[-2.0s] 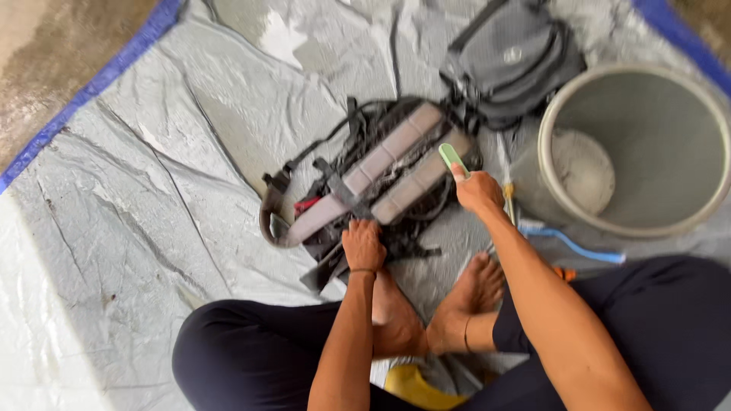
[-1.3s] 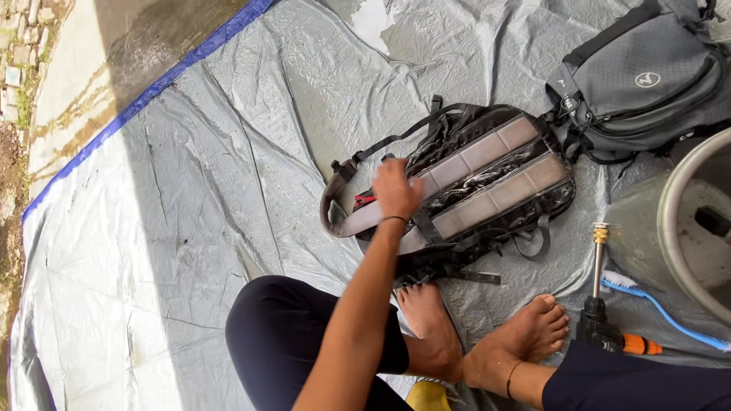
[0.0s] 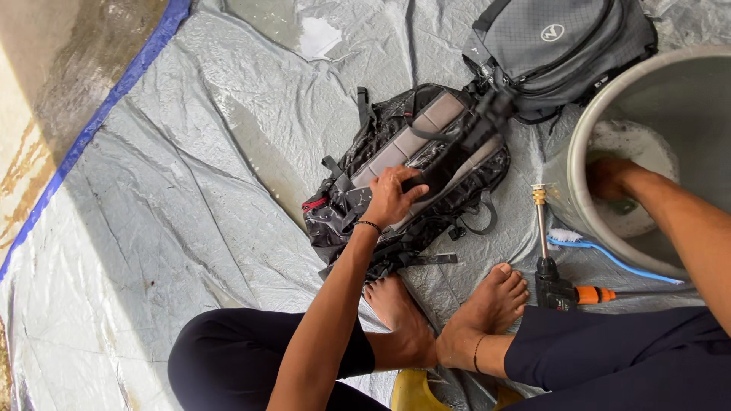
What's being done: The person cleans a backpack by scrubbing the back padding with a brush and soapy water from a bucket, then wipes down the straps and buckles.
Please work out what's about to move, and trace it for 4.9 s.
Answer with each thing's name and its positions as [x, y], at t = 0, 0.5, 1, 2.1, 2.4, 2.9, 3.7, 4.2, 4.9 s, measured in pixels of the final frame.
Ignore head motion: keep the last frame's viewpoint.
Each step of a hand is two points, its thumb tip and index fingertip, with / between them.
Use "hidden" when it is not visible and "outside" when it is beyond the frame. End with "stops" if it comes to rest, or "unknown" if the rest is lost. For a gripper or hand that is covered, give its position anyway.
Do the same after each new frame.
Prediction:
green scrub brush: [623, 203] hidden hidden [407, 177] [368, 216] [356, 194] [387, 204] [352, 219] [430, 172]
left hand: [431, 189]/[421, 187] [357, 199]/[344, 197] [377, 192]/[361, 198] [334, 195]/[355, 193] [326, 197]/[351, 194] [311, 219]/[348, 210] [315, 216]/[347, 213] [311, 218]/[345, 214] [384, 209]/[362, 189]

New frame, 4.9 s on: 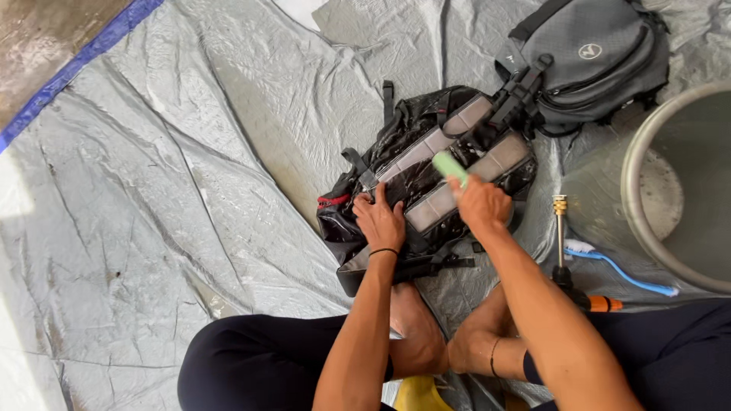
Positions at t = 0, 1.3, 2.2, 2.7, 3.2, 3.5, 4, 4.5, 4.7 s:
green scrub brush: [455, 171] [425, 191] [532, 187] [601, 185] [546, 126] [441, 171] [443, 196] [467, 155] [443, 184]
left hand: [405, 205]/[384, 182] [403, 203]/[393, 202] [396, 211]/[386, 209] [386, 211]/[381, 210] [389, 218]/[385, 207] [399, 218]/[393, 204] [432, 236]/[403, 225] [430, 232]/[394, 229] [431, 233]/[394, 230]
right hand: [444, 191]/[467, 199] [426, 204]/[450, 203] [640, 178]/[634, 199] [577, 169]/[581, 188] [530, 131]/[520, 152] [424, 200]/[448, 191] [447, 202]/[468, 194] [458, 167]/[485, 168] [443, 194]/[465, 182]

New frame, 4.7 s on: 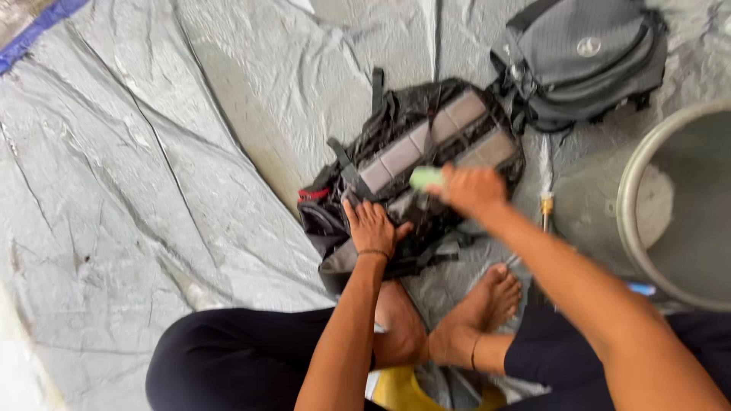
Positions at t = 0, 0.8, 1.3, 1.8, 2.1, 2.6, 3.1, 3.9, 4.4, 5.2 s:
green scrub brush: [432, 179] [427, 184] [428, 185] [427, 182] [440, 165] [438, 170] [417, 202] [457, 158] [415, 197] [436, 178]
grey plastic bucket: [668, 205] [668, 205] [691, 198] [660, 165] stops
left hand: [416, 228]/[379, 223] [415, 196]/[409, 191] [623, 201]/[604, 197] [574, 195]/[558, 198] [472, 183]/[457, 184] [426, 224]/[393, 229] [410, 222]/[391, 231] [417, 218]/[393, 230] stops
right hand: [431, 190]/[454, 178] [418, 193]/[439, 204] [420, 192]/[438, 205] [420, 190]/[438, 203] [450, 181]/[455, 192] [427, 191]/[454, 195] [418, 215]/[442, 213] [440, 172]/[467, 180] [416, 208]/[443, 207] [428, 206]/[455, 208]

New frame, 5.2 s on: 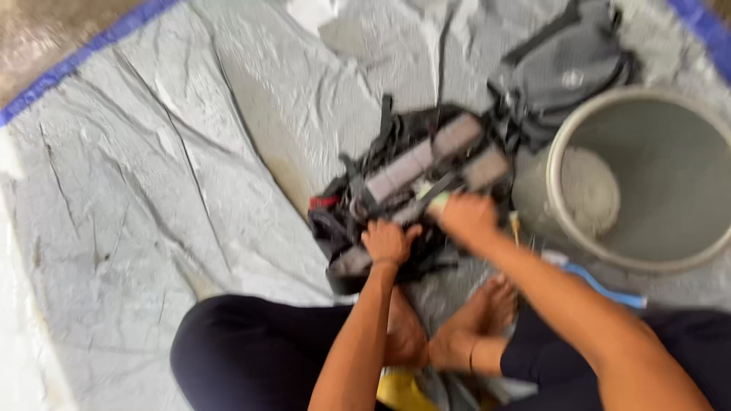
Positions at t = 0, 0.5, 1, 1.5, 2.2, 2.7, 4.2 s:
green scrub brush: [436, 200] [472, 183] [607, 165] [604, 183] [600, 211] [411, 211] [436, 177]
left hand: [420, 241]/[397, 251] [419, 243]/[393, 246] [464, 246]/[457, 212] [417, 254]/[400, 243] [398, 257]/[389, 240] [411, 266]/[386, 249] [409, 250]/[403, 252]
right hand: [429, 224]/[454, 228] [459, 197]/[479, 215] [580, 179]/[570, 182] [576, 202]/[577, 197] [591, 224]/[575, 229] [416, 225]/[436, 218] [433, 194]/[460, 185]

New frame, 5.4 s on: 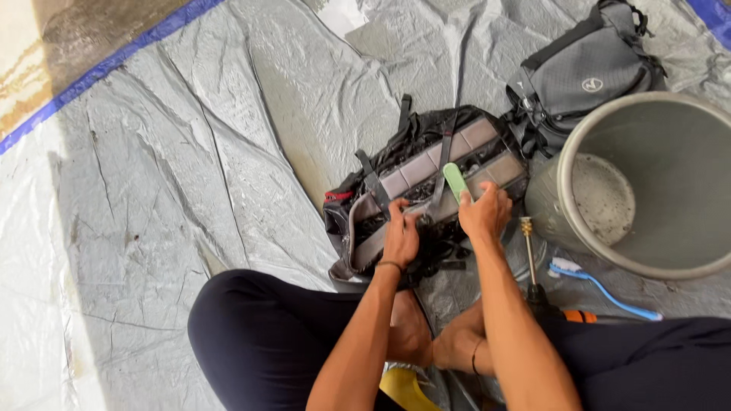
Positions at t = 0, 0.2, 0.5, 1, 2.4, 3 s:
green scrub brush: [458, 186] [463, 208] stops
left hand: [409, 224]/[408, 218] [421, 198]/[419, 196] [419, 178]/[426, 180] [452, 204]/[441, 169] [437, 184]/[442, 179] [447, 190]/[446, 178]
right hand: [459, 205]/[479, 199] [432, 216]/[424, 206] [427, 196]/[422, 191] [481, 168]/[473, 160] [457, 178]/[471, 175] [459, 171]/[474, 174]

